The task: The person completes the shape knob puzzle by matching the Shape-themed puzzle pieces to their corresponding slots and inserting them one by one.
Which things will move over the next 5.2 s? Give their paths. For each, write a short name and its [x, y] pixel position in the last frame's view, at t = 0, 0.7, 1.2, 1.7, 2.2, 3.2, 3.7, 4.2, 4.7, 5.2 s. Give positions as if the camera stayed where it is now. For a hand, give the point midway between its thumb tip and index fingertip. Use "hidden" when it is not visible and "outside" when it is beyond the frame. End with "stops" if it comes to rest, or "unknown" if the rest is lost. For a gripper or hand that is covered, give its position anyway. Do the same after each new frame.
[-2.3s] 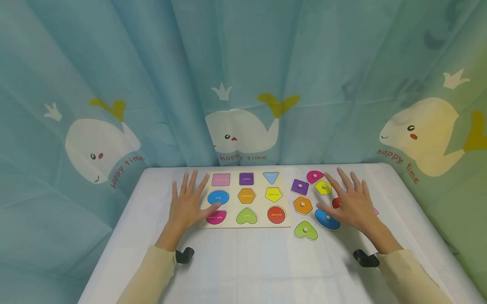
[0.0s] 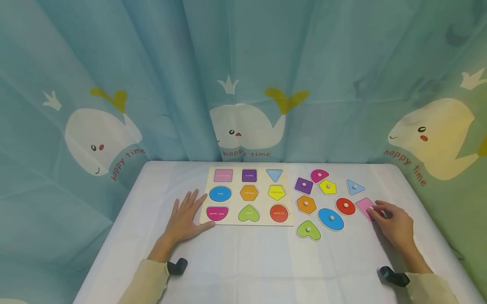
pink rectangle puzzle piece: [368, 209] [366, 196] [338, 180] [310, 172] [279, 168] [226, 172] [223, 176] stops
right hand: [372, 209] [369, 195] [342, 178] [313, 170] [280, 168] [227, 171] [224, 175] [223, 177] [223, 177] [229, 177]

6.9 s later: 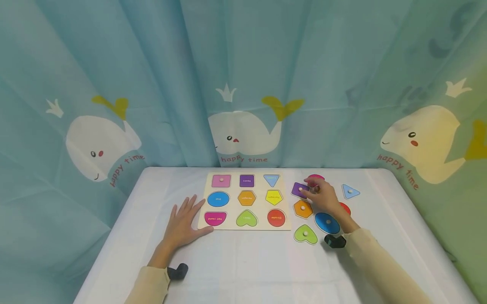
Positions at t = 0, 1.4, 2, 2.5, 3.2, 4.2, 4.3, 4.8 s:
purple square puzzle piece: [301, 190] [301, 189] [299, 185] [289, 176] [265, 174] [248, 181] stops
right hand: [304, 187] [302, 191] [300, 185] [290, 176] [264, 175] [247, 181] stops

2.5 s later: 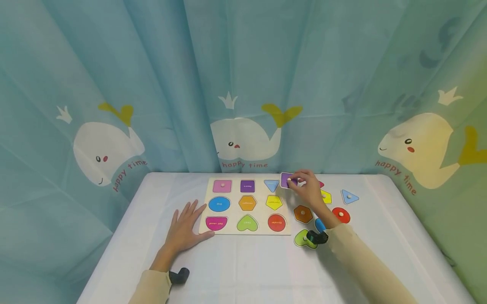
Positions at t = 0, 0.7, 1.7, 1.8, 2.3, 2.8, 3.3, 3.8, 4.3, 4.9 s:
purple square puzzle piece: [289, 181] [265, 179] [249, 185] stops
right hand: [290, 181] [265, 179] [248, 185] [247, 186] [247, 186] [247, 186] [247, 186] [247, 186] [261, 185] [291, 186]

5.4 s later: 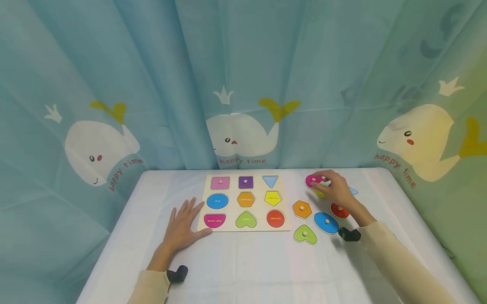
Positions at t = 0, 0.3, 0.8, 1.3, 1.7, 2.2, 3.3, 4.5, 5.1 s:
light blue triangle puzzle piece: [351, 191] [351, 191] [351, 191] [348, 190] [348, 190] [347, 190] [341, 180] [284, 172] [271, 178]
right hand: [314, 181] [330, 181] [347, 186] [349, 190] [350, 191] [351, 191] [343, 182] [286, 173] [272, 178]

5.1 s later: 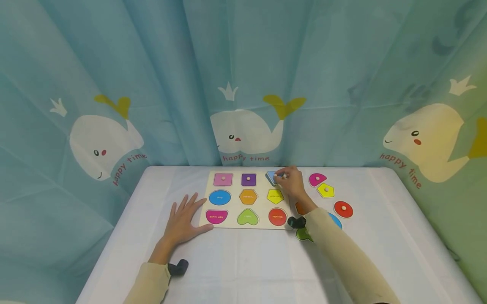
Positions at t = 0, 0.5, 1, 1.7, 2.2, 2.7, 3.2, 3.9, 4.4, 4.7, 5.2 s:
right hand: [275, 176] [274, 178] [274, 178] [274, 179] [274, 179] [289, 181] [319, 195] [332, 219] stops

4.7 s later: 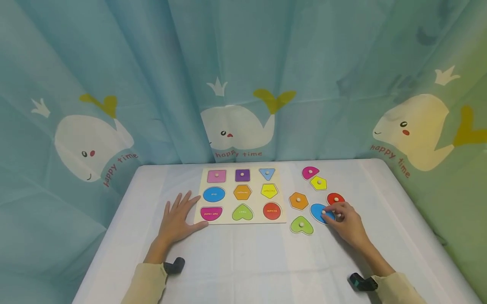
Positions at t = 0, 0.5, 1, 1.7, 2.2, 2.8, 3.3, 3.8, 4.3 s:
blue oval puzzle piece: [323, 213] [323, 213] [323, 214] [319, 199] [299, 187] [270, 181] [249, 180] [231, 185] [218, 190]
right hand: [324, 215] [324, 215] [325, 215] [321, 199] [300, 186] [270, 180] [250, 179] [231, 183] [219, 188]

